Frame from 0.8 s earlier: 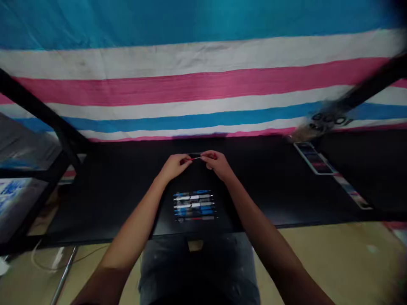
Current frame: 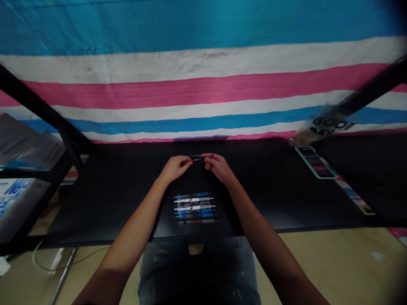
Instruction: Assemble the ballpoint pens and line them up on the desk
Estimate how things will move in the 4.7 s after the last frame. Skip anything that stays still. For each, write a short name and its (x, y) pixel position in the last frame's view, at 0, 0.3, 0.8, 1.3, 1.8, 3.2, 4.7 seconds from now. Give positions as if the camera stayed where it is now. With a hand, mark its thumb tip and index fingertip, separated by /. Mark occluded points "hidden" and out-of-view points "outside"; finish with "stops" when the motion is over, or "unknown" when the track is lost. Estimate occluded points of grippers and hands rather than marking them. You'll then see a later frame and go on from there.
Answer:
pink ballpoint pen: (209, 158) (209, 157) (210, 156) (208, 156) (206, 158) (201, 158) (203, 157)
left hand: (191, 163)/(192, 163) (191, 162)/(192, 163) (192, 162)/(192, 164) (192, 162)/(193, 164) (192, 163)/(193, 165) (191, 161)/(193, 160) (183, 156)/(188, 154)
right hand: (205, 158)/(201, 156) (210, 151)/(205, 159) (213, 150)/(207, 154) (208, 153)/(203, 156) (207, 154)/(202, 157) (205, 156)/(203, 157) (203, 159)/(203, 156)

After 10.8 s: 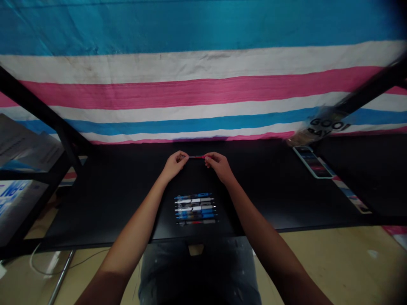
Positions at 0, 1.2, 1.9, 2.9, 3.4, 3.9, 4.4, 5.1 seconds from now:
left hand: (190, 158)/(188, 158) (185, 158)/(186, 156) (185, 158)/(188, 157) (191, 162)/(193, 158) (191, 164)/(194, 161) stops

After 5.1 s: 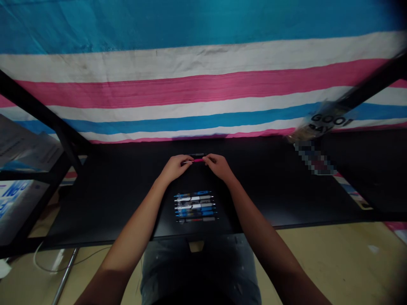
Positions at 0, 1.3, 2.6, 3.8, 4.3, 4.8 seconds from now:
pink ballpoint pen: (197, 160) (198, 161) (191, 156) stops
left hand: (192, 162)/(194, 161) (194, 163)/(195, 161) (167, 145)/(178, 156) (172, 149)/(176, 155) stops

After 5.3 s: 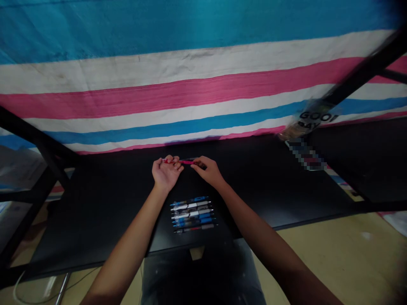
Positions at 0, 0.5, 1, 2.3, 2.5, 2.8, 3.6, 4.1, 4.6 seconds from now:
left hand: (162, 156)/(166, 163) (161, 156)/(166, 163) (161, 156)/(167, 162) (161, 155)/(167, 163) (160, 154)/(168, 163) (161, 154)/(168, 164) (161, 156)/(168, 163) (175, 153)/(178, 156) (180, 160)/(181, 161)
right hand: (192, 165)/(192, 164) (193, 165)/(192, 165) (192, 165)/(192, 165) (192, 166)/(192, 165) (192, 165)/(192, 165) (193, 165)/(192, 165) (193, 166)/(192, 166) (203, 159)/(201, 159) (200, 162)/(199, 163)

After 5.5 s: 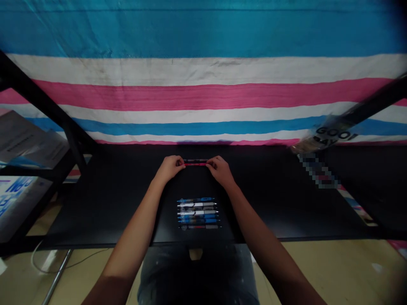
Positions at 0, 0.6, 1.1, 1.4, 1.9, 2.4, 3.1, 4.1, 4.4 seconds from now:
blue ballpoint pen: (196, 200) (196, 200) (196, 200) (196, 200) (197, 194) (200, 167) (200, 167) stops
left hand: (185, 167)/(185, 166) (184, 163)/(185, 164) (184, 162)/(184, 162) (185, 163)/(185, 157) (185, 159)/(185, 155) (197, 170)/(198, 170) (197, 170)/(198, 169) stops
right hand: (207, 164)/(206, 164) (209, 163)/(207, 164) (205, 186)/(201, 182) (208, 197)/(204, 198) (211, 186)/(210, 190) (205, 163)/(206, 167) (205, 168)/(207, 167) (206, 168)/(206, 166) (209, 166)/(209, 163)

